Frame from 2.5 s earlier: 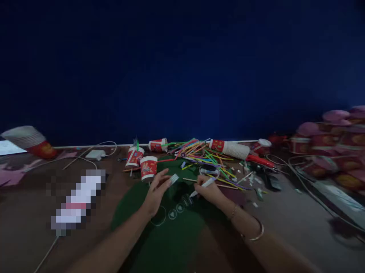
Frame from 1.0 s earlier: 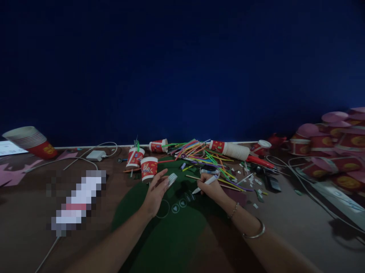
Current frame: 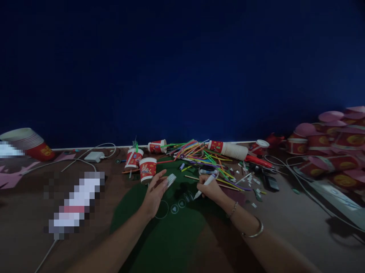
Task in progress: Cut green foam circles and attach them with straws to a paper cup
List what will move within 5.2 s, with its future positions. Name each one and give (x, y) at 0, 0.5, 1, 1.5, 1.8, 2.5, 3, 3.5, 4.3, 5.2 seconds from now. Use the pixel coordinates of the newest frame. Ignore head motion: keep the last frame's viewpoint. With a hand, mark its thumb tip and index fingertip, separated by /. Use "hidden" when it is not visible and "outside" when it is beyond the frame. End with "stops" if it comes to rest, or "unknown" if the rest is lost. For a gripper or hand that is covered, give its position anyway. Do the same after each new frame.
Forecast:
white marker pen: (205, 185) (207, 183) (204, 180) (187, 189) (193, 180) (182, 191) stops
right hand: (198, 186)/(203, 187) (200, 181)/(205, 185) (195, 177)/(202, 180) (179, 188)/(182, 190) (187, 178)/(191, 180) (174, 190)/(177, 191) (173, 193)/(175, 195) (172, 195)/(174, 196) (171, 195)/(174, 195) (174, 193)/(175, 194)

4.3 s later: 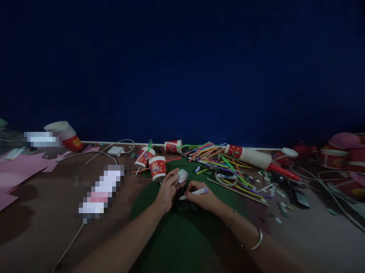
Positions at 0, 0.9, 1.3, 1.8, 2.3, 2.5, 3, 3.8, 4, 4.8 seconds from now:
white marker pen: (194, 194) (196, 192) (196, 193) (196, 193) (196, 194) (195, 194) (194, 194) (200, 189) stops
right hand: (186, 195)/(189, 196) (188, 193)/(190, 194) (189, 193)/(191, 194) (189, 194)/(191, 195) (189, 195)/(191, 195) (189, 196)/(190, 196) (187, 196)/(190, 196) (194, 187)/(197, 189) (193, 190)/(195, 192) (192, 191)/(194, 193)

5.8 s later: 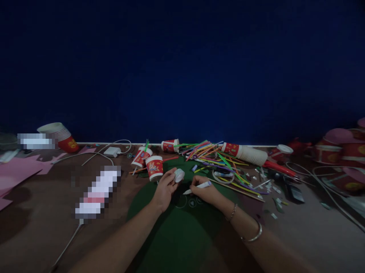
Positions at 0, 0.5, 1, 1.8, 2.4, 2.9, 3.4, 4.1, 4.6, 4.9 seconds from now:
white marker pen: (197, 188) (198, 189) (196, 190) (195, 189) (191, 193) (206, 178) (197, 188) (196, 189) (196, 192) (195, 193)
right hand: (192, 188)/(193, 190) (192, 190)/(193, 191) (191, 190)/(192, 192) (187, 186)/(191, 188) (183, 193)/(186, 193) (197, 172)/(204, 179) (187, 187)/(194, 188) (186, 187)/(191, 190) (186, 194)/(190, 194) (186, 195)/(191, 195)

